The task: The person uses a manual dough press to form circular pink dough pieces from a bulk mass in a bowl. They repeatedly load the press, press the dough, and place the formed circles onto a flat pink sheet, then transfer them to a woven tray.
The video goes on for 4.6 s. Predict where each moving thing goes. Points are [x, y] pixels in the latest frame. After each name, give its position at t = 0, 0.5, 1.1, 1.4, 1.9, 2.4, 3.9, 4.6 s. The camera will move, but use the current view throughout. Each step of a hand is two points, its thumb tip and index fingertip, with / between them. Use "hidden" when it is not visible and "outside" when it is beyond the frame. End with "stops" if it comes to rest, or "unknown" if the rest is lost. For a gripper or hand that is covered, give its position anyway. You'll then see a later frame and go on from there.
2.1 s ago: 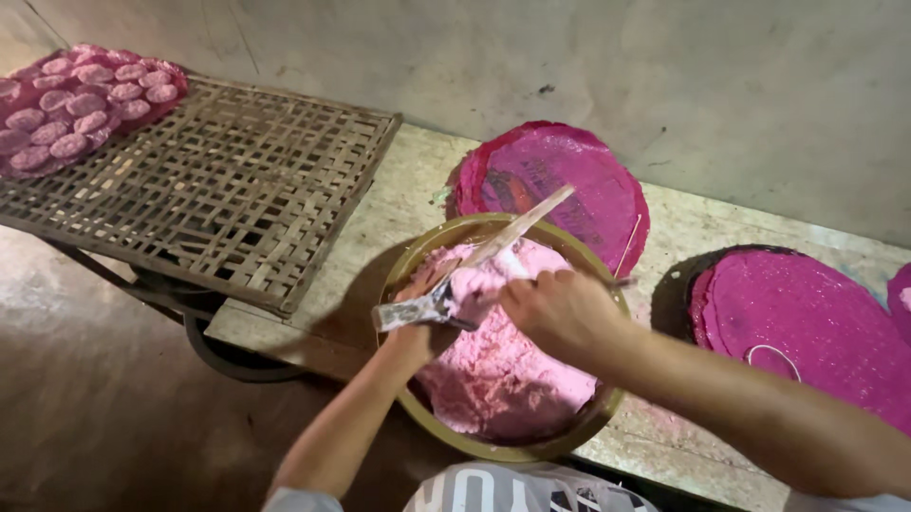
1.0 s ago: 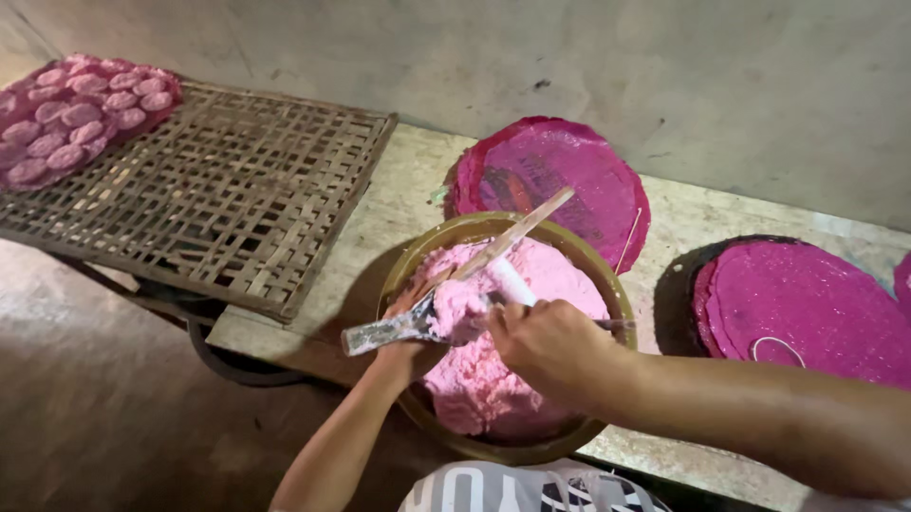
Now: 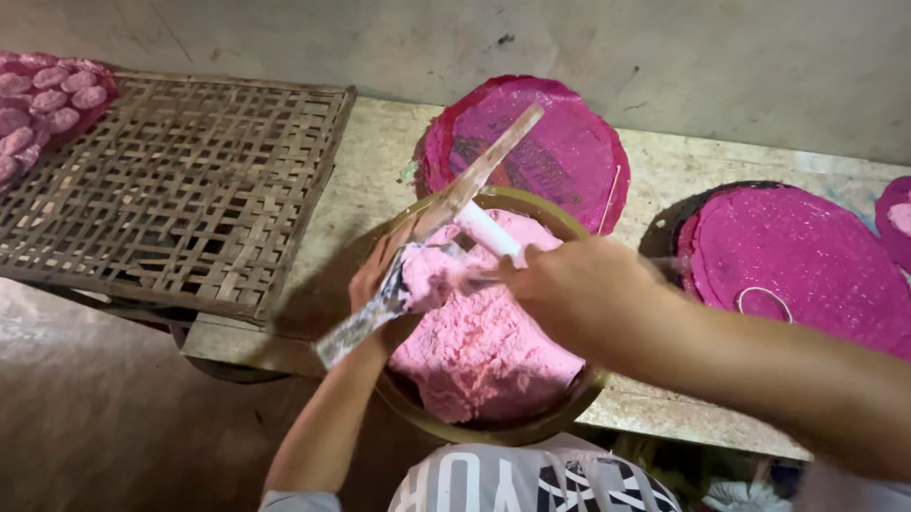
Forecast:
wooden dough press with brass barrel: [427, 256] [392, 232] [390, 198] [389, 201] [371, 181] [813, 401] [847, 288] [846, 280]
long knife with brown handle: [534, 273] [472, 237] [478, 274] [493, 272] [497, 299] [489, 319] stops
left hand: [447, 289]/[417, 224] [427, 248]/[395, 209] [417, 226]/[365, 173] [420, 210]/[351, 158] [392, 235]/[395, 222] [750, 421]/[734, 379] [740, 209]/[761, 218] [746, 197]/[763, 212]
right hand: [523, 289]/[497, 267] [509, 276]/[488, 227] [504, 311]/[487, 272] [515, 308]/[495, 273] [533, 304]/[518, 258] outside outside/[884, 344] [905, 297]/[887, 332]

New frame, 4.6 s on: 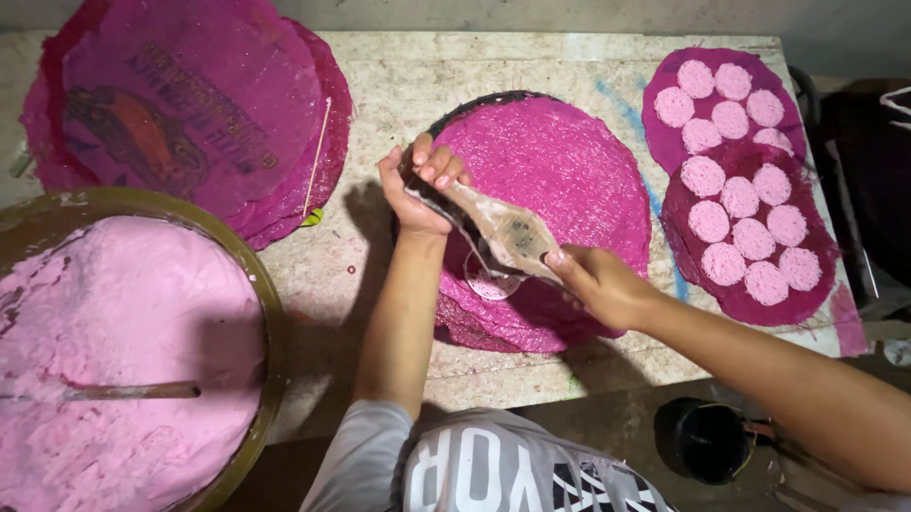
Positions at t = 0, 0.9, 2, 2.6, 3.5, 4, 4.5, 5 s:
wooden dough press with brass barrel: [505, 239] [512, 239] [674, 321] [694, 317] [523, 232] [470, 190] [486, 176] [536, 159]
white ring mold: [492, 274] [492, 274] [490, 273] [495, 268] [477, 236] [468, 218] stops
left hand: [394, 148]/[416, 166] [408, 147]/[435, 159] [480, 304]/[481, 298] [494, 307]/[496, 223] [445, 130]/[477, 121] [375, 118]/[386, 138] [397, 103]/[405, 125] [456, 98]/[463, 104]
right hand: [552, 255]/[555, 283] [558, 259]/[557, 279] [698, 402]/[625, 366] [716, 397]/[638, 358] [581, 242]/[555, 275] [515, 196]/[531, 236] [527, 185]/[537, 209] [596, 178]/[595, 194]

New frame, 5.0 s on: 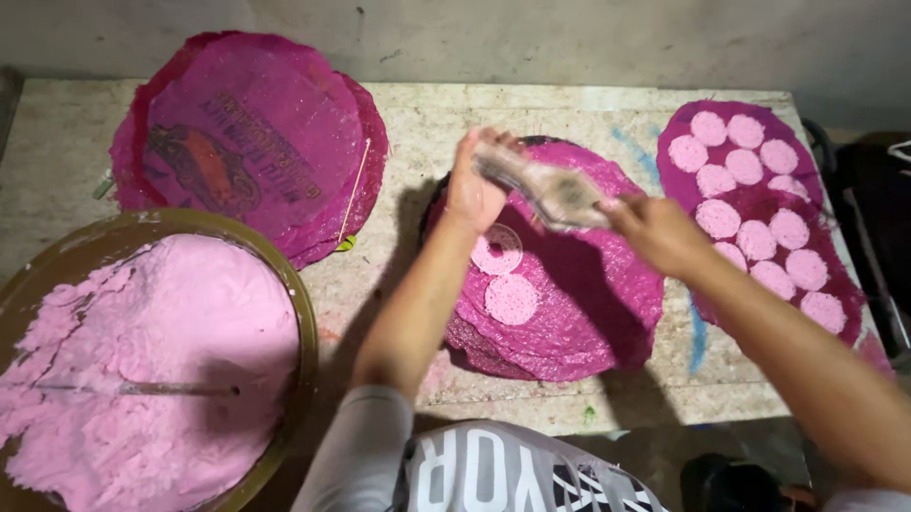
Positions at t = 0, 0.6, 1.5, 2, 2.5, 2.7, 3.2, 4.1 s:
wooden dough press with brass barrel: [558, 195] outside [17, 483] outside [76, 372] [112, 359] outside [22, 366]
long knife with brown handle: [142, 388] [142, 388] [142, 388] [44, 405] [89, 437] [102, 451] outside [142, 377]
left hand: [488, 141]/[494, 147] [425, 375]/[429, 339] outside/[98, 505] outside [43, 370]/[8, 339] [120, 392]/[117, 362] outside [31, 374]/outside
right hand: [613, 213]/[614, 229] outside/[637, 509] [165, 404]/[102, 333] [133, 378]/[90, 361] [128, 431]/[145, 420] [121, 454]/[79, 435] [83, 475]/[26, 439] [179, 374]/[168, 359]

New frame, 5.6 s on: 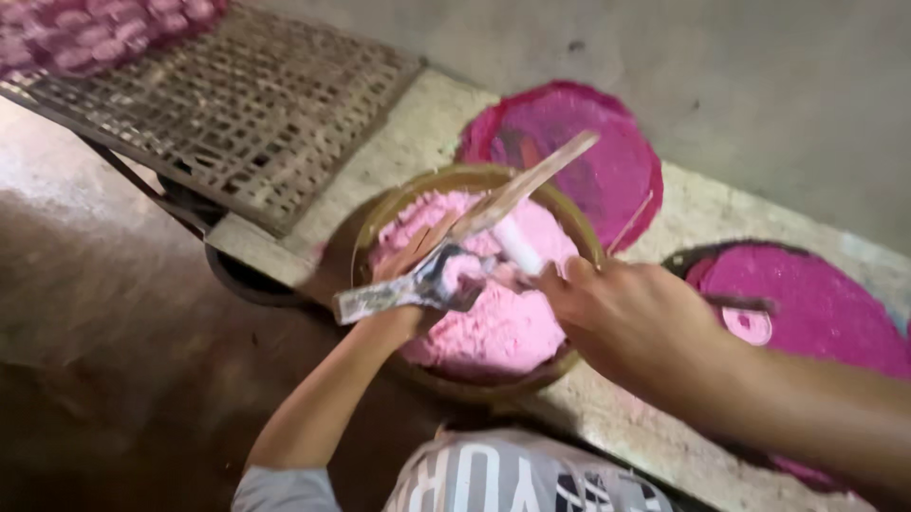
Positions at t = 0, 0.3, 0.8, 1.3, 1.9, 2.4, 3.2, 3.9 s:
wooden dough press with brass barrel: [453, 259] [425, 237] [375, 202] [400, 206] [381, 194] [395, 193] [413, 209] [432, 246]
long knife with brown handle: [598, 289] [655, 313] [514, 290] [498, 279] [506, 291] [487, 284] [528, 272] [566, 272]
left hand: [467, 282]/[455, 221] [442, 256]/[428, 221] [403, 234]/[402, 231] [420, 244]/[409, 225] [406, 230]/[396, 216] [424, 212]/[388, 168] [426, 214]/[380, 165] [439, 267]/[439, 215]
right hand: [578, 305]/[561, 276] [613, 324]/[578, 273] [556, 337]/[532, 295] [535, 314]/[529, 334] [531, 310]/[529, 334] [520, 318]/[502, 278] [549, 298]/[535, 274] [549, 289]/[527, 256]

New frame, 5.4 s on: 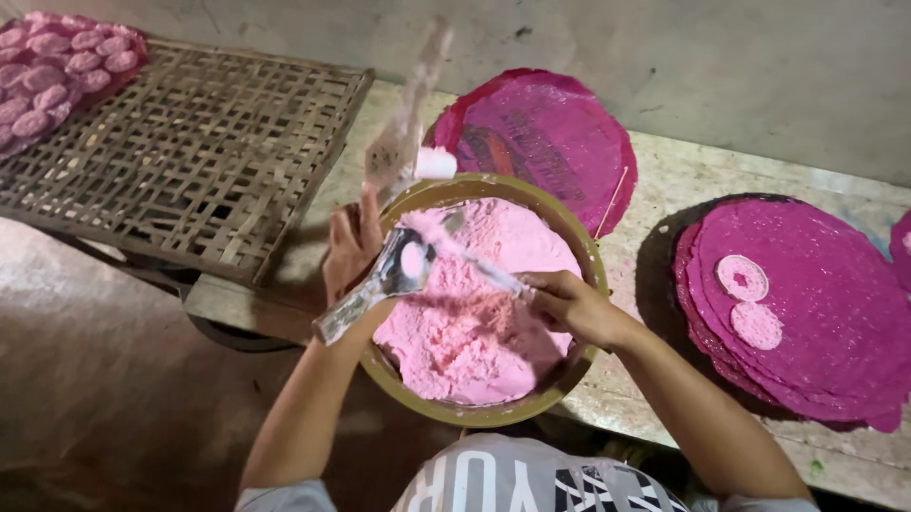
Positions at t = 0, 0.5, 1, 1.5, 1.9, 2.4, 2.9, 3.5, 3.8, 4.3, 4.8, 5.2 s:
wooden dough press with brass barrel: [399, 228] [421, 268] [866, 448] outside [867, 324] [844, 239] [827, 240] [857, 273] outside outside outside outside
long knife with brown handle: [501, 277] [524, 288] stops
white ring mold: [742, 277] [742, 277] [742, 277] [742, 277] [742, 277] [742, 277] [742, 277] [742, 277] [761, 280] [769, 280] [771, 281] [802, 243]
left hand: [401, 244]/[357, 181] [434, 330]/[434, 291] [798, 460]/[799, 414] outside [829, 217]/[881, 184] [754, 163]/[783, 153] [748, 163]/[779, 158] [720, 285]/[726, 245] [729, 288]/[775, 232] [737, 301]/[789, 251] [738, 307]/[774, 250] [767, 271]/[779, 210]
right hand: [536, 298]/[512, 284] [573, 289]/[578, 200] outside outside outside/[848, 378] [905, 258]/[857, 296] [882, 264]/[848, 314] outside/[848, 308] outside outside outside outside

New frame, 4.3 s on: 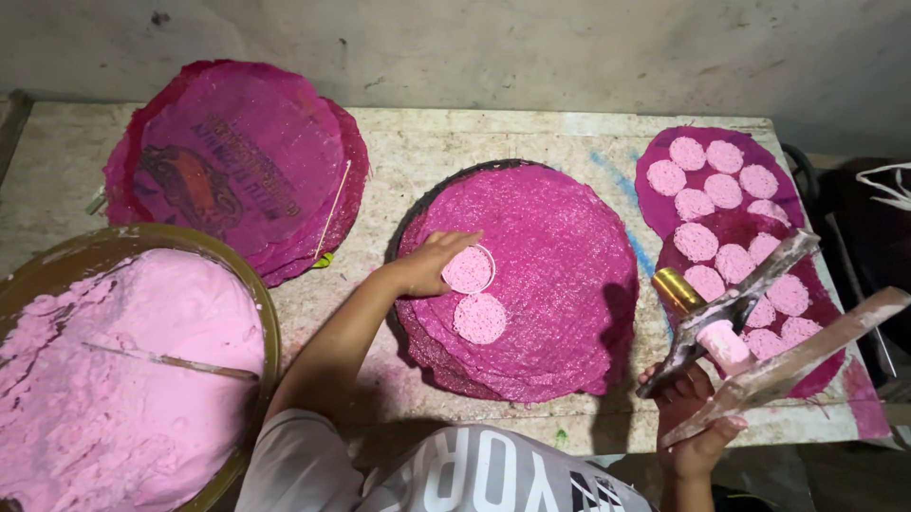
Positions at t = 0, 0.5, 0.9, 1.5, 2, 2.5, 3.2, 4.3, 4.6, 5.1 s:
wooden dough press with brass barrel: [733, 348] [714, 336] [721, 337] [707, 347] [678, 332] [629, 306] [486, 265] [469, 266] [471, 252] [484, 242]
white ring mold: [467, 267] [467, 269] [480, 226] [466, 279] [466, 279] [461, 290] stops
stack of round magenta sheets on a black turntable: [517, 282] [517, 282] [517, 282] [508, 289] [496, 275] [495, 261] stops
left hand: [449, 292]/[483, 231] [453, 298]/[477, 230] [473, 254]/[476, 185] [407, 320]/[403, 296] [423, 332]/[408, 300] [457, 322]/[459, 294] [380, 205]/[396, 197] [380, 204]/[395, 206] [382, 189]/[397, 195] [400, 196]/[424, 193]
right hand: [744, 427]/[686, 362] [730, 416]/[670, 359] [735, 415]/[677, 359] [694, 426]/[650, 358] [671, 414]/[622, 344] [636, 374]/[596, 334] [538, 265]/[547, 309] [505, 276]/[522, 312] [510, 268]/[526, 301] [526, 275]/[509, 277]

